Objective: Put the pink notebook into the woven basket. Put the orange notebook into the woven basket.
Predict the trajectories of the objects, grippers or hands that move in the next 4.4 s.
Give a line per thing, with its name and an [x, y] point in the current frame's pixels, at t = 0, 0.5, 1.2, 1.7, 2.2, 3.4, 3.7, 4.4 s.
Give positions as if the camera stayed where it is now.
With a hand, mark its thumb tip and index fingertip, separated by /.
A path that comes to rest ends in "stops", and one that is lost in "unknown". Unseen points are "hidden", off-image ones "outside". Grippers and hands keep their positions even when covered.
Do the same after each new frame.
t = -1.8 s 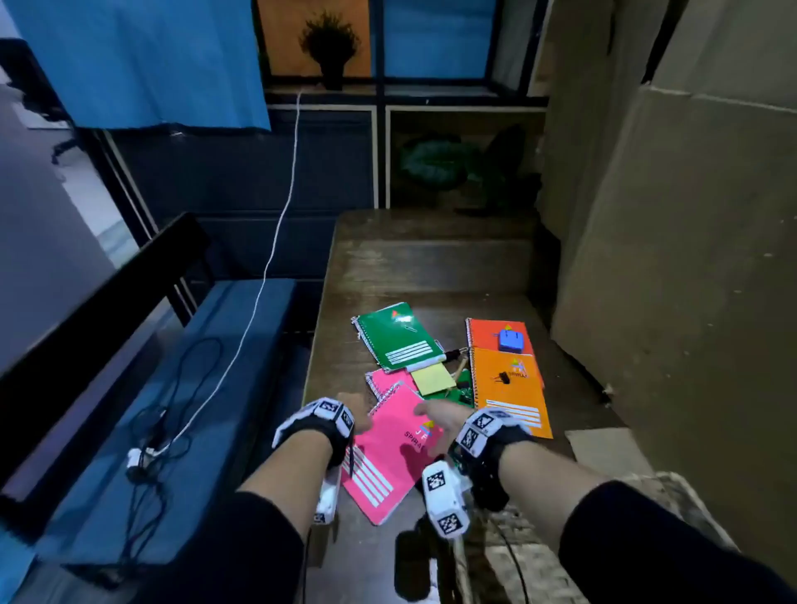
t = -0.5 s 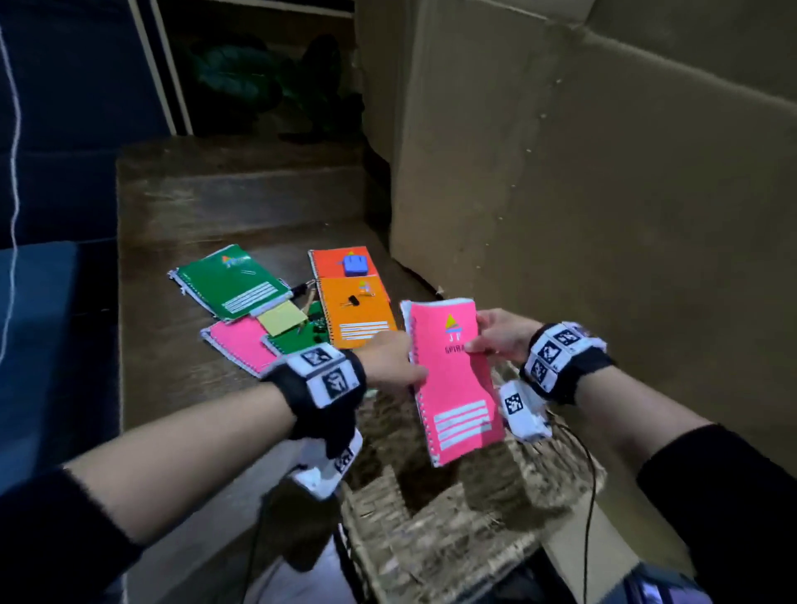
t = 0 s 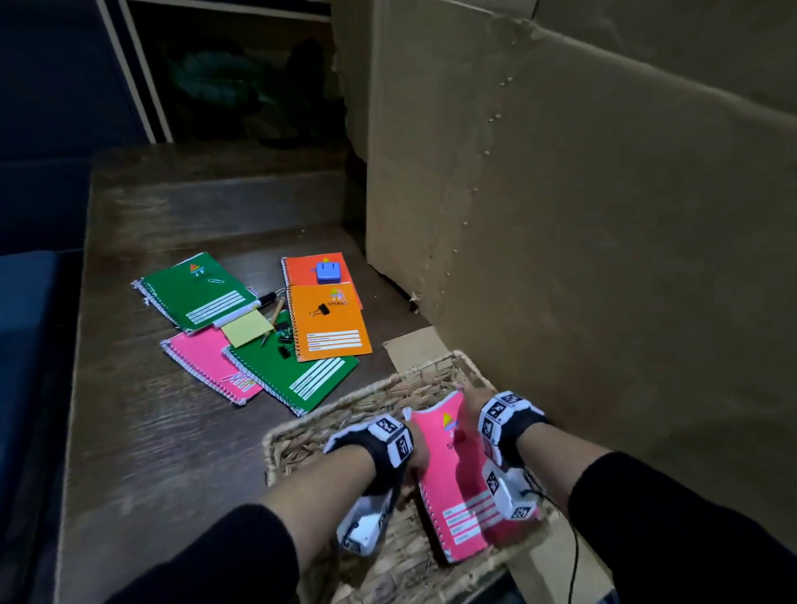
pink spiral notebook: [458, 479] [454, 479] [391, 426] hidden hidden hidden hidden hidden
pink spiral notebook: [212, 362] [212, 362] [212, 362] [218, 365] [215, 361] [456, 475] [459, 479] [443, 429]
left hand: [394, 491]/[395, 480] [405, 435]/[395, 439] [170, 358]/[172, 371] [180, 354]/[188, 363] [164, 305]/[172, 314] unknown
right hand: [459, 429]/[461, 409] [455, 415]/[459, 404] [248, 324]/[254, 334] [227, 348]/[231, 358] [212, 335]/[229, 334] [466, 428]/[464, 405] [464, 422]/[463, 413] [317, 279]/[322, 282]

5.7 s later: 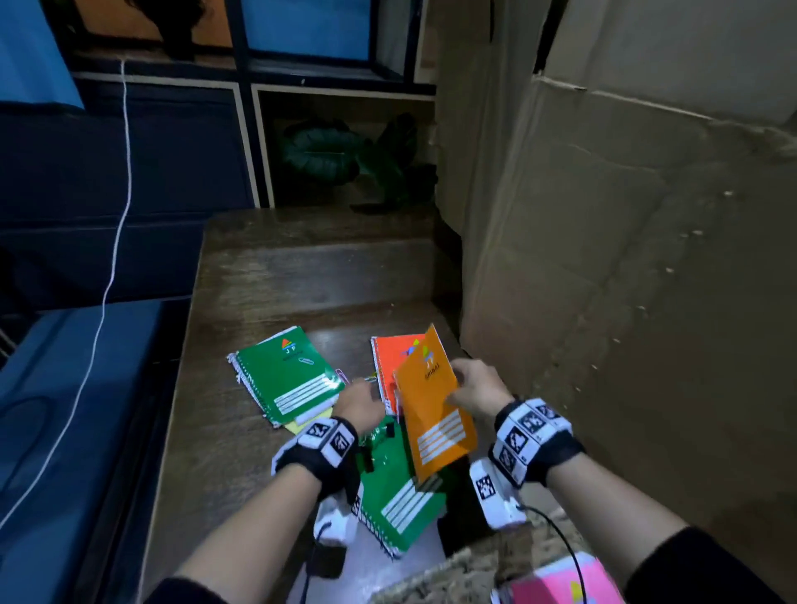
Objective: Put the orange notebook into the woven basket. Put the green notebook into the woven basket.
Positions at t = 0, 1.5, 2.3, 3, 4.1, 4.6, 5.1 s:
orange spiral notebook: [433, 405] outside [553, 588] stops
green spiral notebook: [395, 488] [395, 488] [380, 477] [387, 474] [415, 452] outside outside
left hand: [377, 401]/[371, 400] outside [338, 480]/[334, 495] [346, 471]/[333, 479] [388, 416]/[416, 362] [544, 556]/[528, 534] outside
right hand: [453, 396]/[439, 379] outside [415, 423]/[415, 434] [407, 440]/[417, 433] [407, 384]/[401, 408] [621, 552]/[627, 543] outside/[622, 582]

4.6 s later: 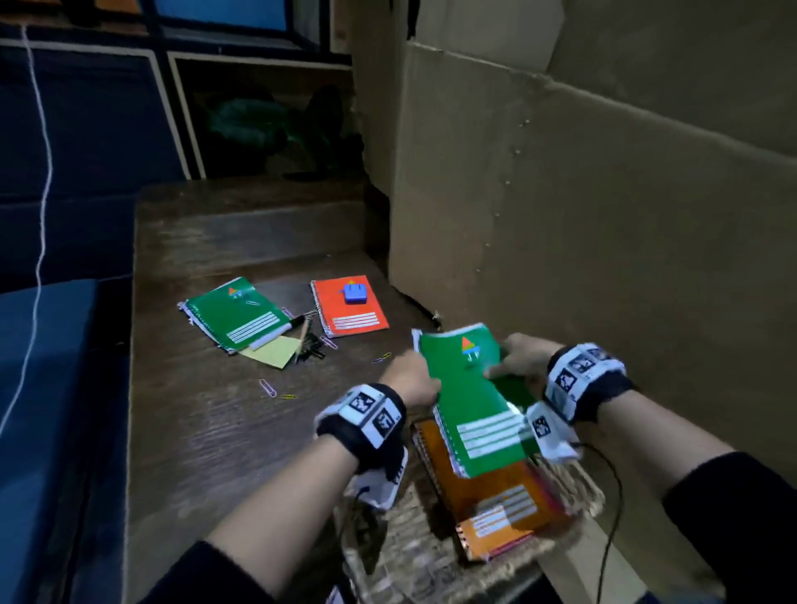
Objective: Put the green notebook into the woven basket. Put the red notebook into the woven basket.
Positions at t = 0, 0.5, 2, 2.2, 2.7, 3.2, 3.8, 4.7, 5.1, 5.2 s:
green spiral notebook: [474, 401] [490, 474] hidden hidden hidden [444, 442] [444, 442] [444, 442] hidden hidden
green spiral notebook: [235, 314] [235, 314] [231, 309] [236, 308] [228, 298] [263, 272] [455, 323] [500, 464] [464, 406] [464, 406]
left hand: [433, 379]/[426, 375] [437, 455]/[439, 458] [213, 334]/[221, 339] [220, 328]/[222, 336] [222, 296]/[217, 303] [245, 282]/[238, 285] [419, 337]/[416, 307] [441, 423]/[420, 439] [316, 288]/[310, 302] [299, 287]/[298, 293]
right hand: [485, 373]/[492, 372] [503, 435]/[503, 416] [273, 325]/[274, 310] [269, 331]/[273, 315] [274, 322]/[276, 322] [279, 295]/[276, 290] [480, 332]/[469, 312] [500, 418]/[508, 391] [409, 294]/[423, 284] [388, 288]/[400, 288]

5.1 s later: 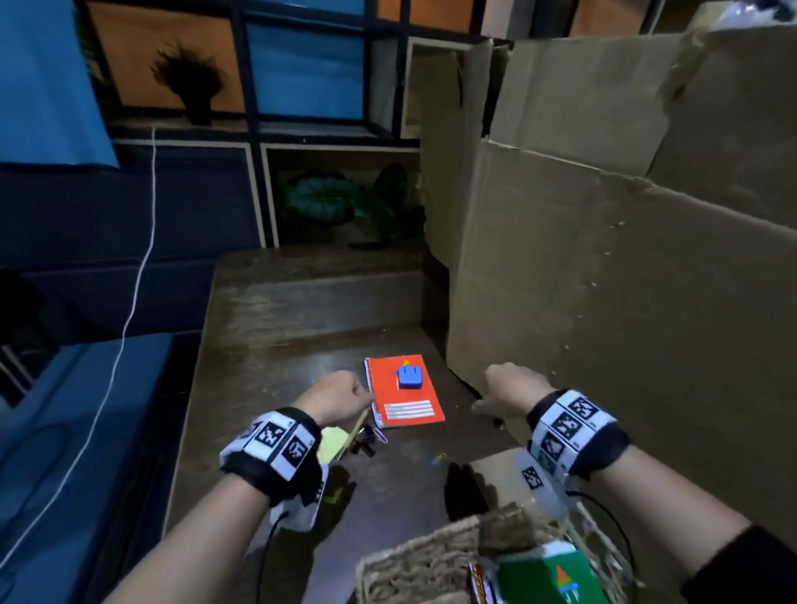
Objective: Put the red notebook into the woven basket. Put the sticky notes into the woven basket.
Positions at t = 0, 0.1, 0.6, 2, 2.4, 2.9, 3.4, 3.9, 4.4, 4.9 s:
red spiral notebook: [403, 390] [403, 390] [403, 390] [352, 422] [322, 421] [406, 389] outside outside outside outside
left hand: [373, 394]/[364, 410] [354, 386]/[353, 394] [365, 410]/[374, 410] [337, 413]/[330, 430] [335, 398]/[322, 417] [409, 391]/[387, 411] outside outside [341, 503]/[323, 525] [283, 454]/[285, 459]
right hand: [476, 406]/[491, 393] [451, 392]/[464, 392] [417, 400]/[432, 393] [376, 445]/[377, 429] [376, 449]/[379, 440] [415, 350]/[396, 366] [600, 565]/[594, 548] outside/[609, 601] [511, 513]/[528, 498] [374, 405]/[373, 407]

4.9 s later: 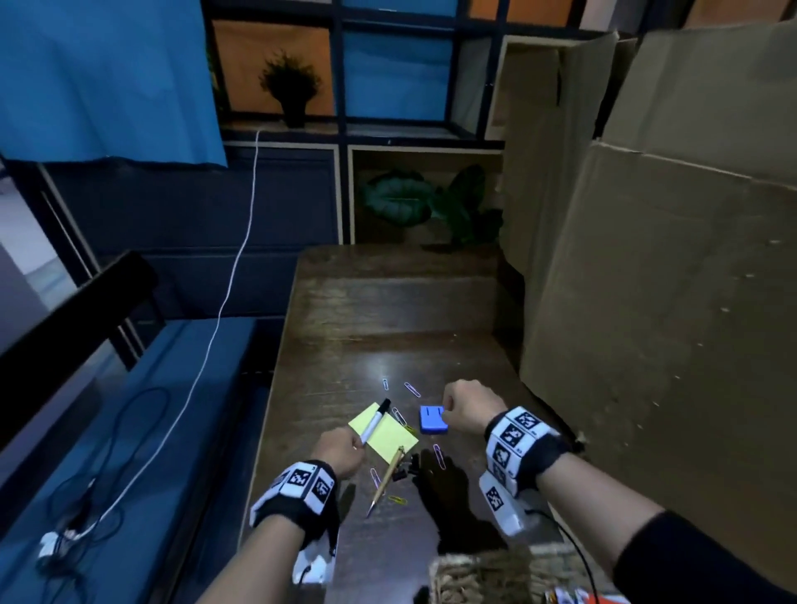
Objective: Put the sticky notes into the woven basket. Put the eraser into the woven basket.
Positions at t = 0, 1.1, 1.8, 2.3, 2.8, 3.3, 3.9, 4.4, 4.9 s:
yellow sticky notes: [384, 432] [386, 428] [421, 377] [513, 525] outside outside outside [491, 599] [491, 599]
left hand: [360, 448]/[360, 453] [357, 418]/[361, 417] [385, 375]/[390, 375] [481, 507]/[481, 491] [454, 597]/[468, 590] [454, 585]/[461, 583] [450, 578]/[454, 578] [401, 453]/[406, 448] [391, 459]/[392, 453]
right hand: [452, 413]/[450, 414] [400, 450]/[419, 426] [446, 392]/[449, 364] [560, 524]/[558, 534] outside/[533, 603] [539, 600]/[519, 579] [545, 596]/[531, 584] [477, 435]/[478, 436] [445, 431]/[444, 406]

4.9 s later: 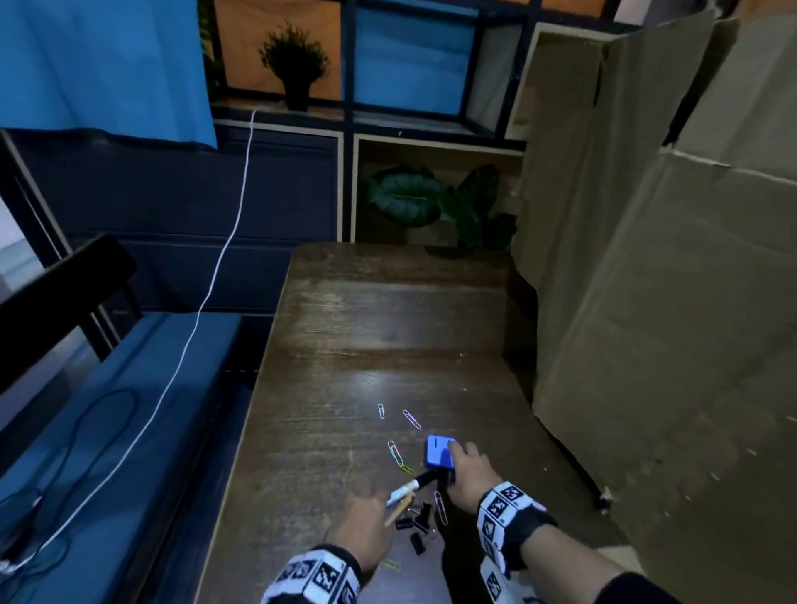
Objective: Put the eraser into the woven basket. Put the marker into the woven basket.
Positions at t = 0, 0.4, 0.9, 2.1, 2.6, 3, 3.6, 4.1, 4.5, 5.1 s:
blue eraser: [440, 451] [431, 451] [414, 466] outside outside outside outside stops
white marker with black cap: [410, 487] [410, 487] [410, 487] [410, 487] [410, 487] [410, 487] [410, 487] [408, 488] [409, 467] [515, 558]
left hand: [385, 514]/[386, 503] [371, 534]/[378, 502] [408, 478]/[397, 417] outside outside outside [366, 544]/[371, 539] [374, 503]/[379, 490] [379, 483]/[382, 476] [492, 583]/[492, 565]
right hand: [450, 480]/[449, 445] [448, 472]/[424, 429] [411, 451]/[409, 471] outside outside outside [461, 486]/[457, 495] [430, 468]/[440, 493] [426, 453]/[428, 478] [500, 559]/[517, 564]

